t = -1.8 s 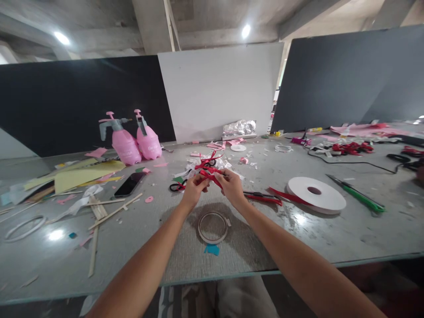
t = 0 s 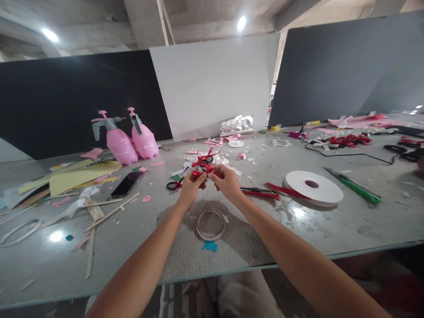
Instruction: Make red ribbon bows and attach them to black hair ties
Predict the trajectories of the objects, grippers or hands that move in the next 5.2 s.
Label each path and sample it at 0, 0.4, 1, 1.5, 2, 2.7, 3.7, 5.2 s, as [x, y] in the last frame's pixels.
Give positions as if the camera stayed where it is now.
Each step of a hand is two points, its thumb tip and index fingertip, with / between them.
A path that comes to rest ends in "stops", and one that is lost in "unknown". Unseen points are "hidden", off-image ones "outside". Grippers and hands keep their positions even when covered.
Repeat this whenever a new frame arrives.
red ribbon bow: [204, 172] [207, 176] [205, 172] [205, 172] [204, 173] [206, 174] [209, 237] [210, 234]
left hand: [207, 174]/[205, 177] [210, 176]/[208, 178] [206, 173]/[206, 177] [198, 170]/[198, 172] [201, 172]/[201, 174] [203, 172]/[201, 177] [199, 221]/[198, 233] [203, 225]/[203, 235]
right hand: [209, 173]/[209, 173] [213, 168]/[216, 176] [208, 171]/[211, 176] [209, 174]/[207, 169] [208, 177]/[205, 172] [212, 169]/[213, 175] [222, 221]/[222, 234] [213, 227]/[217, 234]

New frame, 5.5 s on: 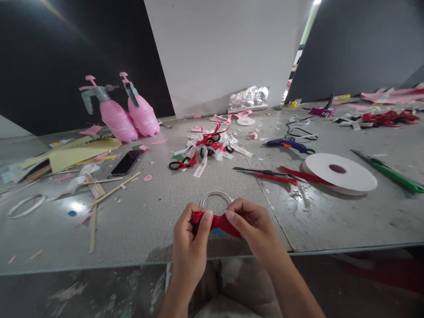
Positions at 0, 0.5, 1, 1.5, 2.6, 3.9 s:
left hand: [210, 213]/[208, 224] [220, 215]/[217, 217] [212, 210]/[215, 209] [209, 204]/[207, 213] [203, 207]/[202, 223] [203, 206]/[207, 211]
right hand: [226, 212]/[229, 222] [228, 211]/[229, 223] [226, 207]/[226, 219] [224, 210]/[223, 220] [237, 203]/[237, 217] [218, 214]/[219, 218]

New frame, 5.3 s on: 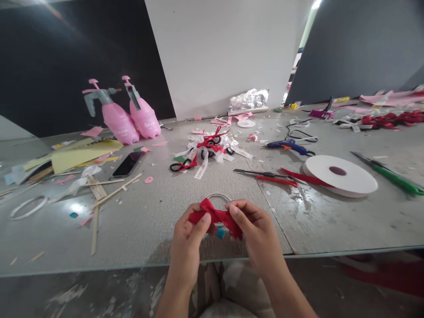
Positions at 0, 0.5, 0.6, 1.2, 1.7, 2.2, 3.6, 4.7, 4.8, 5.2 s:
red ribbon bow: [216, 217] [212, 221] [212, 221] [211, 225] [211, 223] [214, 220] [217, 218] [211, 216] [213, 215] [217, 223]
left hand: [209, 214]/[210, 212] [211, 214]/[211, 222] [212, 214]/[211, 223] [213, 217]/[211, 219] [210, 215]/[199, 211] [211, 226]/[213, 215] [211, 224]/[216, 215] [212, 215]/[210, 204] [212, 212]/[210, 202] [224, 221]/[216, 210]
right hand: [230, 206]/[225, 212] [216, 215]/[215, 217] [216, 213]/[217, 220] [215, 221]/[218, 226] [217, 216]/[217, 221] [221, 214]/[220, 220] [222, 224]/[219, 223] [230, 226]/[231, 218] [230, 228]/[228, 223] [238, 235]/[231, 224]

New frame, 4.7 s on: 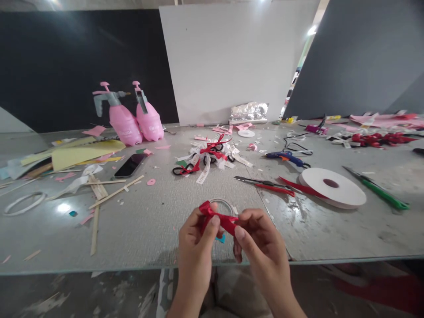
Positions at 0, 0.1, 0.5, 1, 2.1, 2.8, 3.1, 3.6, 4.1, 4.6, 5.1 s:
red ribbon bow: [218, 218] [219, 218] [226, 224] [240, 231] [232, 228] [238, 240] [234, 241] [235, 237] [243, 237] [249, 251] [231, 247]
left hand: [219, 217]/[216, 208] [219, 215]/[215, 206] [233, 222]/[223, 213] [249, 236]/[234, 217] [241, 223]/[227, 215] [250, 239]/[239, 233] [245, 237]/[232, 228] [242, 225]/[227, 216] [257, 229]/[232, 218] [268, 247]/[243, 230] [253, 255]/[228, 228]
right hand: [236, 228]/[236, 221] [237, 229]/[234, 226] [247, 234]/[238, 226] [269, 227]/[263, 245] [254, 239]/[243, 227] [268, 239]/[266, 244] [254, 240]/[248, 241] [254, 234]/[252, 238] [264, 247]/[250, 235] [280, 254]/[274, 259] [269, 269]/[249, 245]

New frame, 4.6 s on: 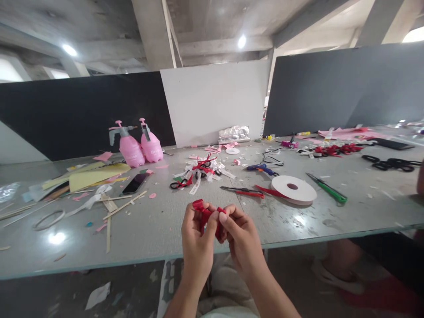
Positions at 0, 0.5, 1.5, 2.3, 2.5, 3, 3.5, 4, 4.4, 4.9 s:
red ribbon bow: [209, 216] [200, 215] [210, 220] [217, 217] [216, 216] [212, 212] [217, 216] [221, 219] [218, 217] [215, 190]
left hand: [217, 212]/[209, 209] [209, 216]/[200, 208] [219, 217]/[208, 206] [215, 218]/[216, 210] [219, 223]/[216, 206] [200, 221]/[196, 196] [213, 233]/[206, 198] [219, 230]/[210, 200] [214, 224]/[205, 198] [210, 197]/[210, 184]
right hand: [221, 214]/[224, 222] [216, 221]/[211, 216] [226, 236]/[215, 223] [227, 229]/[219, 214] [224, 224]/[218, 208] [231, 219]/[221, 193] [235, 226]/[220, 197] [231, 225]/[222, 198] [231, 219]/[224, 207] [210, 189]/[213, 194]

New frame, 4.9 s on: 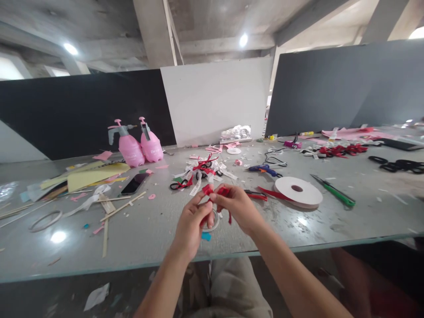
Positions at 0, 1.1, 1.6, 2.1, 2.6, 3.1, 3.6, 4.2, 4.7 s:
red ribbon bow: [216, 193] [210, 180] [209, 183] [210, 183] [207, 183] [206, 183] [206, 184] [206, 181] [206, 186]
left hand: [211, 202]/[212, 187] [210, 181]/[208, 183] [210, 183]/[208, 185] [211, 184]/[209, 184] [205, 179]/[204, 181] [203, 178]/[201, 180] [204, 179]/[201, 183] [203, 178]/[206, 179] [208, 182]/[207, 185]
right hand: [211, 193]/[215, 199] [210, 180]/[209, 178] [211, 180]/[212, 183] [210, 183]/[211, 184] [210, 181]/[210, 183] [207, 184]/[209, 186] [207, 185]/[211, 189] [210, 182]/[212, 185] [210, 181]/[210, 184]

